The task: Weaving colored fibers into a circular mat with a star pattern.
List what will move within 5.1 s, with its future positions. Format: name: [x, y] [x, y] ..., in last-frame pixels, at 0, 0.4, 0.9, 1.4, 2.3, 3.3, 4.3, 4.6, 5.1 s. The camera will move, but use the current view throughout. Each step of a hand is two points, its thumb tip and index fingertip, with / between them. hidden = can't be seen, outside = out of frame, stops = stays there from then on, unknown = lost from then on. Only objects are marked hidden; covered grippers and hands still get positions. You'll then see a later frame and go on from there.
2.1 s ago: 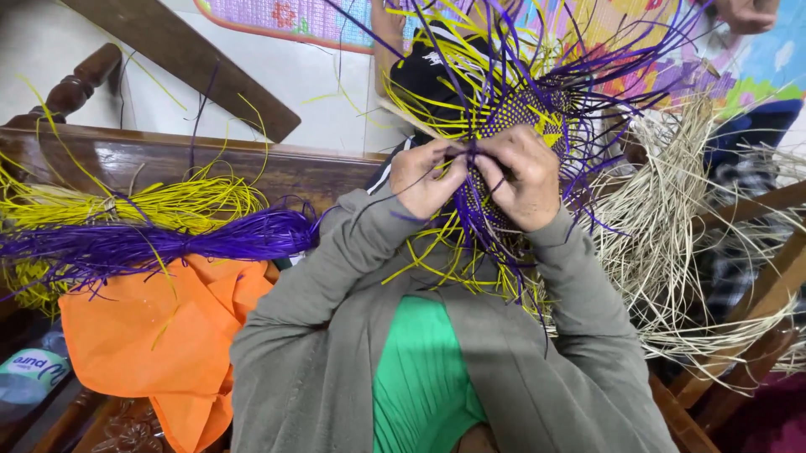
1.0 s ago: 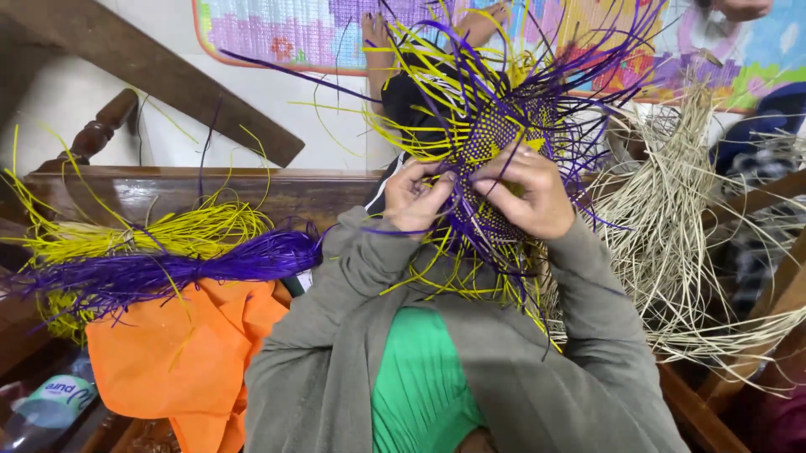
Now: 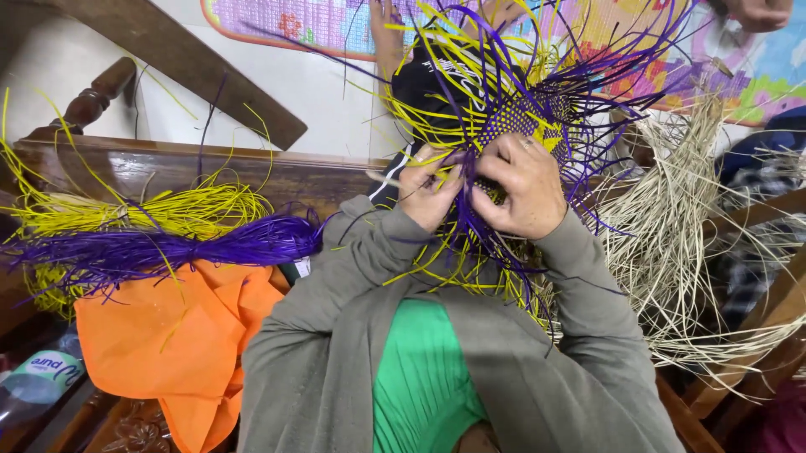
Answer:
left hand: [463, 164]/[463, 150] [466, 165]/[459, 157] [459, 172]/[458, 154] [450, 159]/[459, 142] [456, 164]/[440, 174] [466, 161]/[466, 153] [462, 161]/[458, 150] [469, 160]/[471, 152] [457, 155]/[452, 149]
right hand: [466, 183]/[477, 174] [446, 207]/[460, 208] [422, 234]/[417, 224] [466, 177]/[472, 171] [464, 164]/[469, 158] [476, 158]/[474, 155] [471, 160]/[465, 149] [473, 162]/[467, 154] [412, 214]/[410, 213]

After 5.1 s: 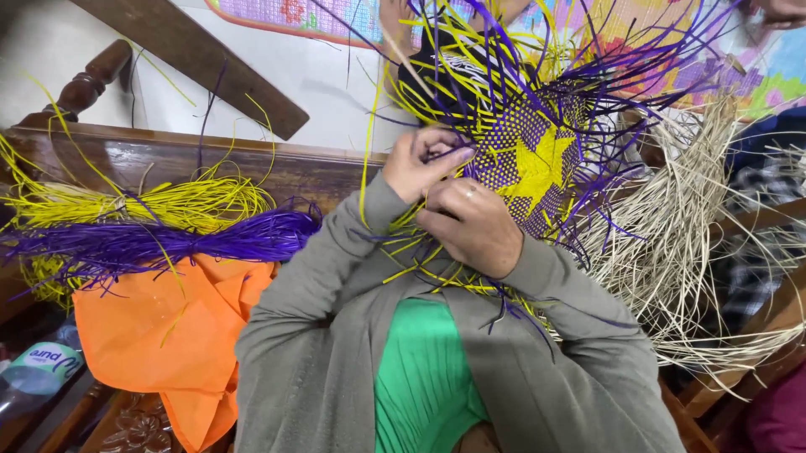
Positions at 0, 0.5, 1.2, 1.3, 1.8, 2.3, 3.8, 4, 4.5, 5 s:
purple and yellow woven star mat: [531, 164] [526, 163] [520, 164] [522, 164] [517, 161] stops
left hand: [466, 155]/[460, 148] [456, 155]/[455, 154] [475, 157]/[468, 143] [475, 158]/[469, 146] [458, 155]/[465, 151] [463, 160]/[469, 155] [473, 153]/[472, 153] [472, 155]/[470, 150] [477, 148]/[476, 145] [480, 155]/[477, 154]
right hand: [421, 219]/[417, 217] [425, 232]/[424, 226] [493, 170]/[493, 155] [493, 170]/[489, 158] [474, 165]/[472, 155] [469, 154]/[468, 148] [480, 150]/[478, 152] [483, 151]/[478, 145] [480, 168]/[480, 163] [493, 170]/[499, 153]

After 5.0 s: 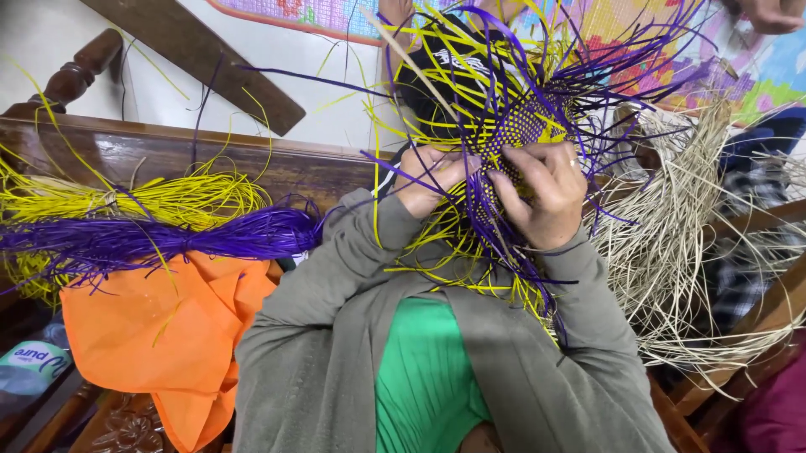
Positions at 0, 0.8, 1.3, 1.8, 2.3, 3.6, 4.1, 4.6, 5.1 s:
left hand: [486, 156]/[482, 156] [484, 157]/[474, 146] [485, 164]/[475, 156] [479, 168]/[471, 167] [479, 162]/[468, 157] [465, 157]/[459, 161] [462, 163]/[469, 165] [467, 163]/[461, 169] [468, 158]/[466, 163]
right hand: [499, 172]/[505, 155] [465, 194]/[472, 174] [506, 199]/[498, 206] [486, 165]/[476, 150] [453, 207]/[449, 203] [488, 223]/[473, 215] [485, 171]/[478, 164] [483, 160]/[476, 147] [481, 167]/[483, 166]

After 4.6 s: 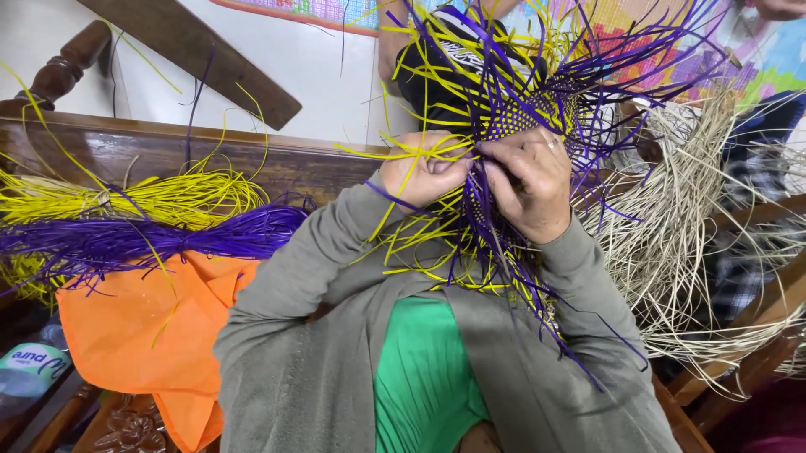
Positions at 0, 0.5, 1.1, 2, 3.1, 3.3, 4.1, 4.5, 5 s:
left hand: [467, 161]/[462, 168] [469, 156]/[467, 161] [477, 165]/[475, 159] [479, 153]/[474, 142] [482, 160]/[484, 153] [479, 156]/[483, 146] [470, 161]/[470, 155] stops
right hand: [485, 159]/[478, 147] [483, 167]/[485, 166] [491, 160]/[494, 162] [486, 140]/[481, 141] [492, 158]/[482, 144] [492, 167]/[493, 164] [457, 209]/[441, 200] [493, 173]/[493, 153] [471, 149]/[473, 144]

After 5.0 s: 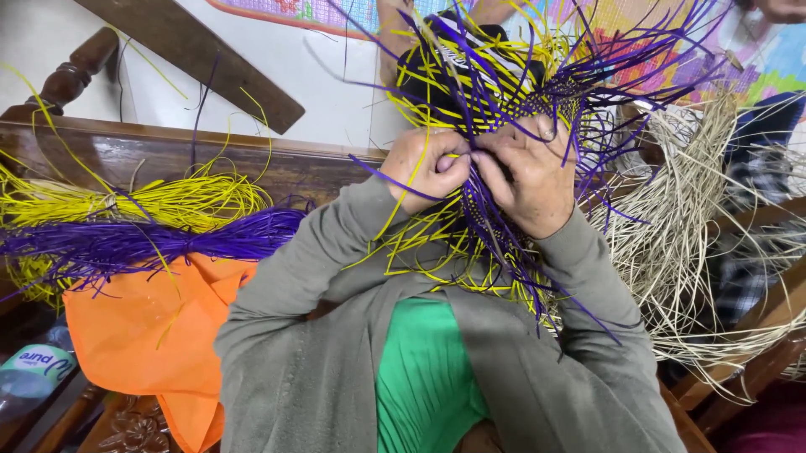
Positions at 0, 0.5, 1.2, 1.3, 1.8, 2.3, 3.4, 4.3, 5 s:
right hand: [474, 149]/[476, 144] [487, 170]/[482, 169] [483, 154]/[483, 146] [483, 157]/[485, 151] [491, 185]/[486, 184] [490, 161]/[479, 148] [432, 223]/[428, 216] [481, 155]/[478, 151] [482, 177]/[475, 172]

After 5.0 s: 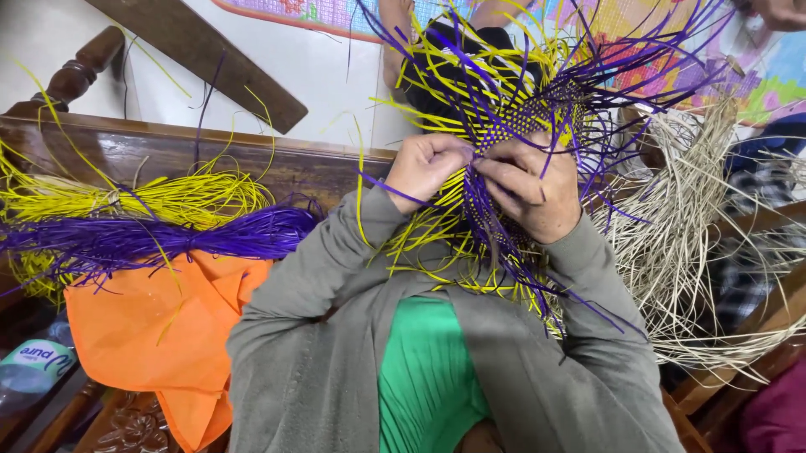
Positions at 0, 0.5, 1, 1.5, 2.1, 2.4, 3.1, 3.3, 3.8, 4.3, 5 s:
purple and yellow woven star mat: [521, 161] [524, 159] [522, 158] [525, 161] [527, 155] [528, 161] [530, 163] [535, 161] [536, 169] [528, 167] [536, 169]
left hand: [465, 153]/[475, 148] [481, 155]/[479, 154] [472, 147]/[476, 150] [477, 152]/[480, 149] [474, 141]/[478, 143] [485, 145]/[476, 141] [483, 155]/[480, 148] [485, 165]/[483, 156] [477, 182]/[483, 189] [440, 185]/[437, 182] [449, 181]/[450, 167]
right hand: [483, 175]/[477, 170] [490, 130]/[480, 131] [498, 148]/[494, 134] [483, 151]/[480, 142] [486, 181]/[479, 185] [498, 159]/[487, 158] [500, 168]/[501, 170] [494, 198]/[493, 198] [473, 232]/[454, 223] [465, 230]/[448, 223] [448, 229]/[432, 218]

